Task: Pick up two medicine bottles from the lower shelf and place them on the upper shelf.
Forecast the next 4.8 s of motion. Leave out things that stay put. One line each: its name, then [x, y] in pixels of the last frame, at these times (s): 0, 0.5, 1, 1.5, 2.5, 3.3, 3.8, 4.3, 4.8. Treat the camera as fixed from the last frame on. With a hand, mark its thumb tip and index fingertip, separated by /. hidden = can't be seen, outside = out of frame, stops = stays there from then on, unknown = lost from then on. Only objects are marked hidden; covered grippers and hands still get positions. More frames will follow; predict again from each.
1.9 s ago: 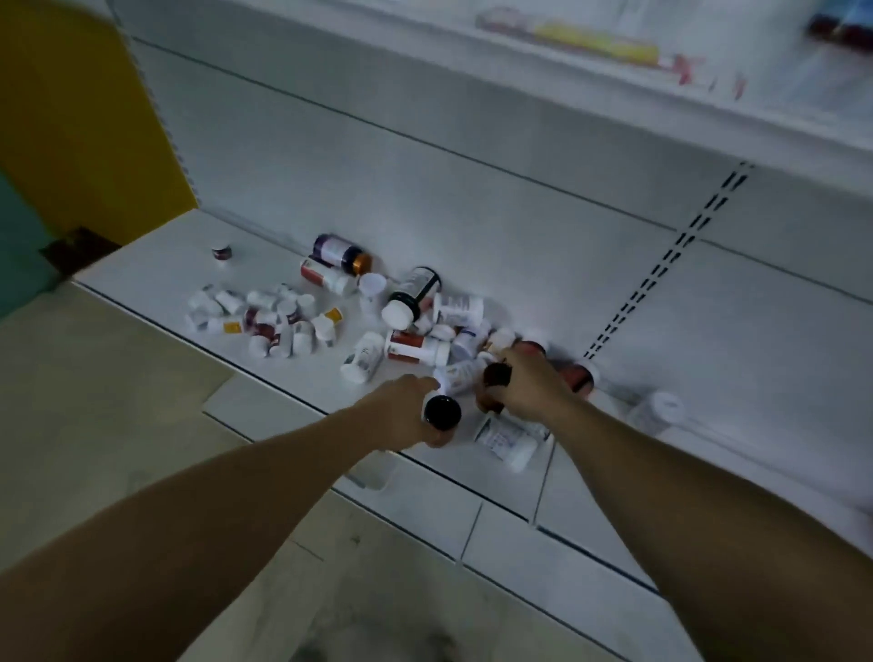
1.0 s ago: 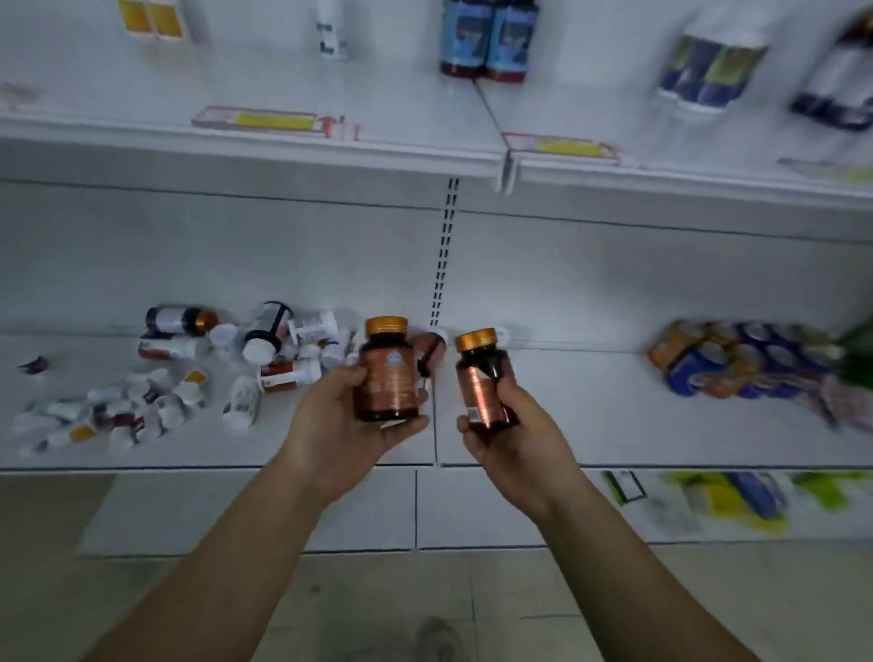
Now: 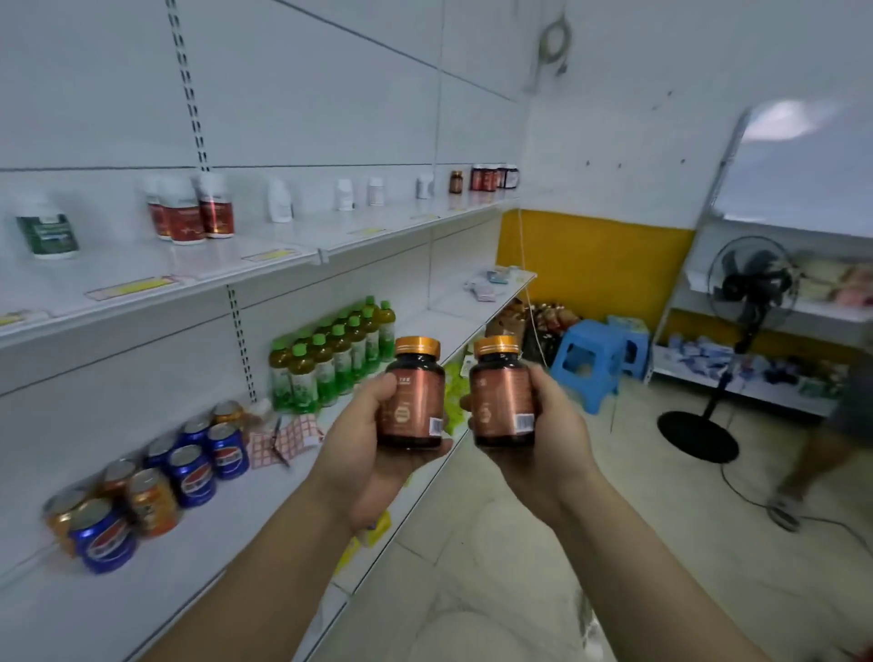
brown bottle with gold cap: [413, 393] [476, 285] [523, 227] [527, 198] [492, 186] [474, 181] [475, 180] hidden hidden
brown bottle with gold cap: [499, 392] [524, 289] [560, 229] [543, 200] [499, 174] [477, 176] [479, 177] hidden hidden
left hand: [397, 379]/[425, 375] [465, 269]/[487, 268] [518, 223]/[531, 211] [532, 198]/[523, 184] [495, 188]/[485, 178] [474, 184]/[465, 175] [479, 182]/[462, 173] [497, 213]/[480, 202] [477, 298]/[460, 301]
right hand: [515, 365]/[480, 373] [530, 263]/[507, 273] [567, 214]/[550, 218] [546, 187]/[537, 193] [490, 171]/[485, 169] [465, 183]/[458, 171] [469, 160]/[459, 151] [486, 181]/[461, 171] [458, 286]/[426, 289]

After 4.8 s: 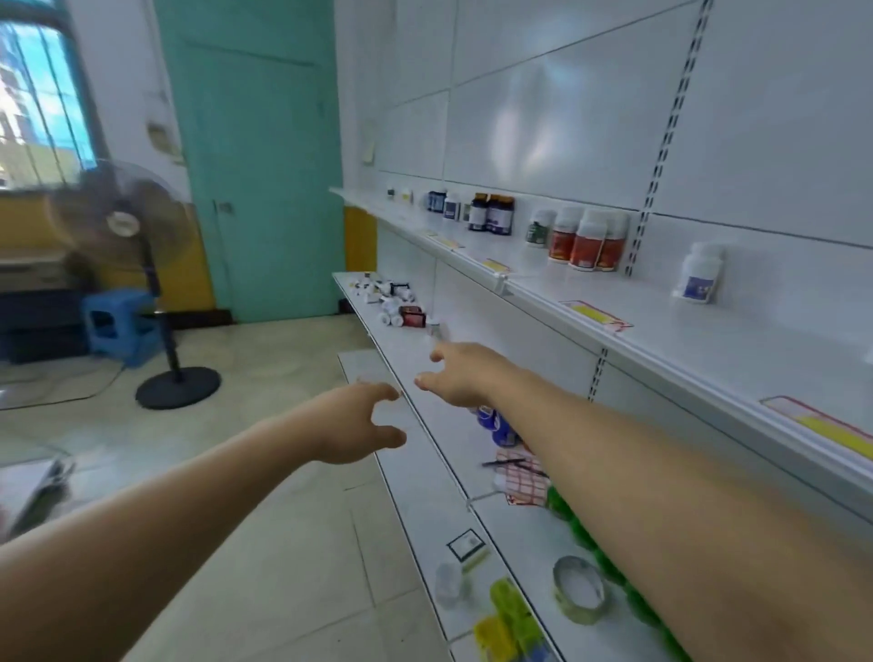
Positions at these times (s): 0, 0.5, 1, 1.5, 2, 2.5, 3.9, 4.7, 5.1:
wide white medicine bottle: hidden [383, 317] [383, 317] [383, 317] [383, 317] [376, 308] [308, 184] [300, 196] [318, 215]
wide white medicine bottle: hidden [396, 317] [396, 317] [396, 317] [396, 317] [396, 322] [313, 188] [273, 196] [286, 216]
left hand: [408, 431]/[401, 388] [372, 326]/[367, 313] [343, 294]/[344, 290] [359, 294]/[363, 292] [370, 307]/[384, 302] [369, 311]/[375, 304] [305, 191]/[314, 182] [297, 207]/[304, 182] [311, 226]/[326, 199]
right hand: [414, 374]/[433, 353] [387, 303]/[400, 298] [368, 282]/[382, 283] [379, 293]/[389, 299] [388, 312]/[400, 308] [389, 318]/[402, 319] [309, 183]/[321, 186] [272, 192]/[291, 193] [284, 202]/[311, 211]

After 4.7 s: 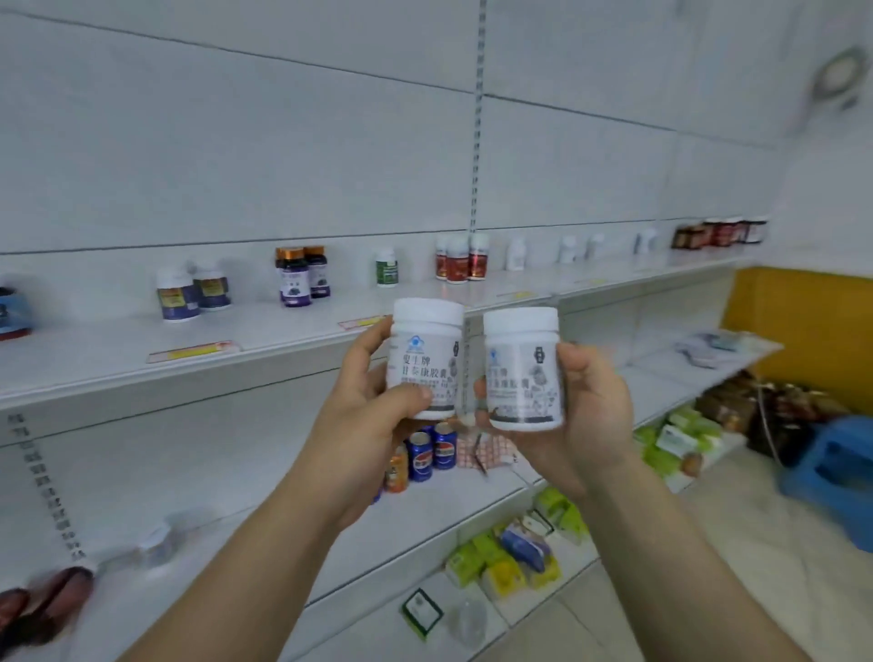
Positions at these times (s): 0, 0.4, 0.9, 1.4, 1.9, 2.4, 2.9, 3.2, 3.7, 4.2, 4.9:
wide white medicine bottle: [424, 358] [574, 325] [530, 266] [645, 258] [706, 237] [671, 240] [676, 242] [673, 241] [667, 240] [670, 240] hidden
wide white medicine bottle: [522, 369] [645, 333] [572, 264] [686, 253] [735, 236] [697, 229] [683, 234] [680, 236] [672, 235] [677, 235] hidden
left hand: [422, 394]/[410, 318] [574, 350]/[561, 297] [533, 279]/[520, 249] [648, 269]/[635, 245] [712, 247]/[711, 236] [679, 250]/[661, 231] [678, 249]/[664, 230] [671, 247]/[658, 230] [665, 247]/[651, 230] [674, 238]/[653, 228] [680, 299]/[653, 291]
right hand: [546, 350]/[490, 344] [655, 310]/[624, 308] [569, 252]/[561, 250] [684, 244]/[681, 243] [732, 228]/[728, 225] [690, 224]/[688, 222] [673, 232]/[664, 223] [668, 237]/[658, 225] [659, 238]/[650, 229] [667, 216]/[654, 209] [665, 261]/[631, 251]

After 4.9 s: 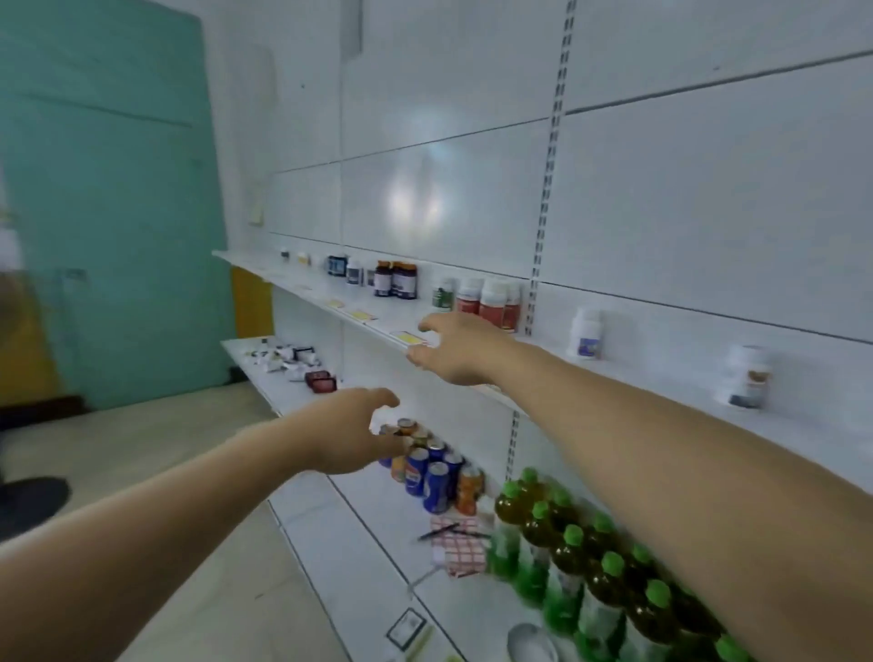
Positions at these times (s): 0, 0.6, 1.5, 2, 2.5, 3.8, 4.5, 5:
small white bottle with maroon label: hidden hidden hidden [235, 330] [243, 346] [200, 251] [230, 244] [265, 251]
small white bottle with maroon label: hidden hidden hidden [239, 331] [243, 341] [197, 246] [229, 242] [272, 249]
left hand: [412, 439]/[403, 394] [275, 396]/[273, 381] [219, 341]/[224, 338] [228, 337]/[233, 336] [241, 349]/[250, 347] [200, 246]/[205, 244] [230, 244]/[234, 237] [264, 252]/[268, 246]
right hand: [403, 347]/[418, 321] [284, 362]/[301, 355] [247, 331]/[261, 333] [255, 335]/[268, 339] [244, 350]/[254, 352] [207, 256]/[212, 245] [236, 246]/[241, 239] [273, 254]/[282, 247]

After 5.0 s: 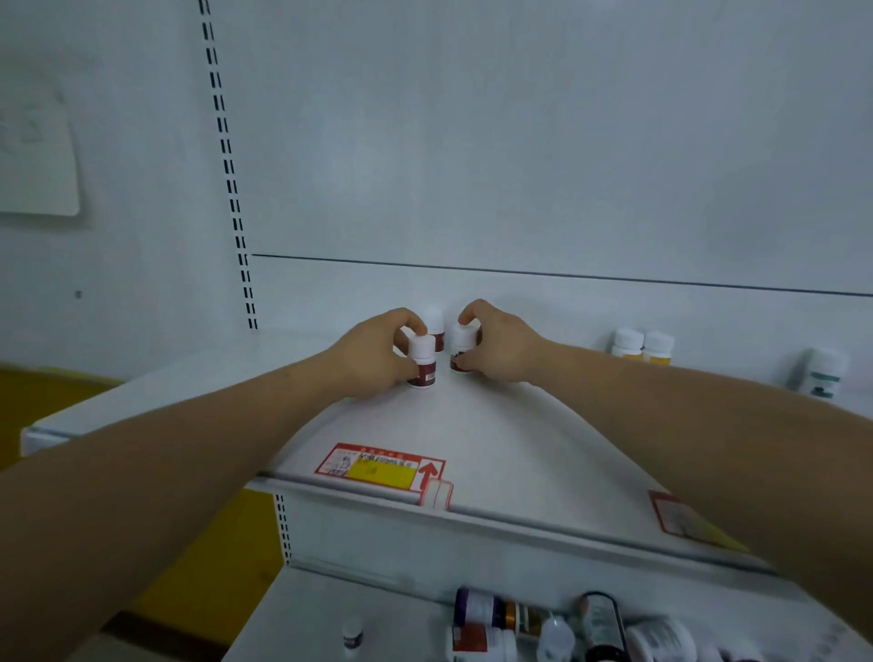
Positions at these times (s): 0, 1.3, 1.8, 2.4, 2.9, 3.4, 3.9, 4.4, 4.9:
small white bottle with maroon label: [421, 360] [428, 339] stops
small white bottle with yellow label: hidden outside outside outside outside outside outside [733, 460] [649, 385]
small white bottle with yellow label: outside outside outside outside outside outside outside outside [692, 383]
left hand: [422, 366]/[426, 333] [401, 425]/[393, 380] outside outside outside outside outside [737, 487]/[733, 409] [649, 401]/[650, 358]
right hand: [453, 362]/[462, 323] [426, 372]/[456, 347] outside/[400, 590] outside outside outside outside outside/[872, 412] [681, 390]/[686, 353]

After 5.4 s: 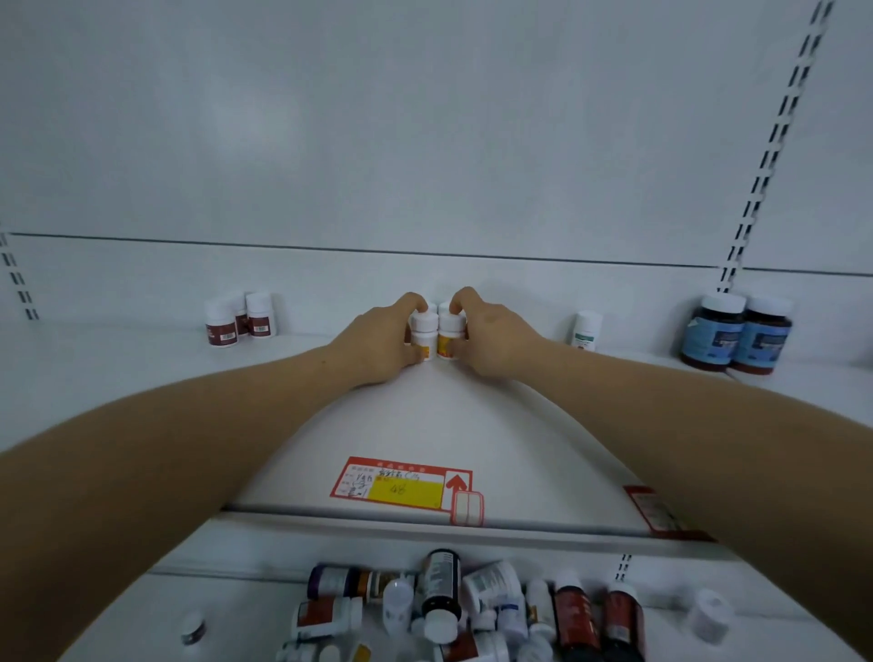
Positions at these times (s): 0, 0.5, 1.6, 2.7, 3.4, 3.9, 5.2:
small white bottle with yellow label: [452, 333] [438, 345] [438, 345] [438, 345] [438, 345] [438, 345] hidden
small white bottle with maroon label: outside outside outside outside outside [321, 441] [276, 363]
small white bottle with yellow label: [360, 652] [360, 652] [361, 660] outside [277, 586] [499, 405] hidden
left hand: [425, 353]/[423, 312] [365, 380]/[346, 343] outside outside outside [309, 529]/[303, 460] [254, 384]/[259, 344]
right hand: [442, 344]/[456, 313] [393, 334]/[405, 288] outside/[344, 658] outside outside [502, 456]/[491, 404] [338, 341]/[358, 297]

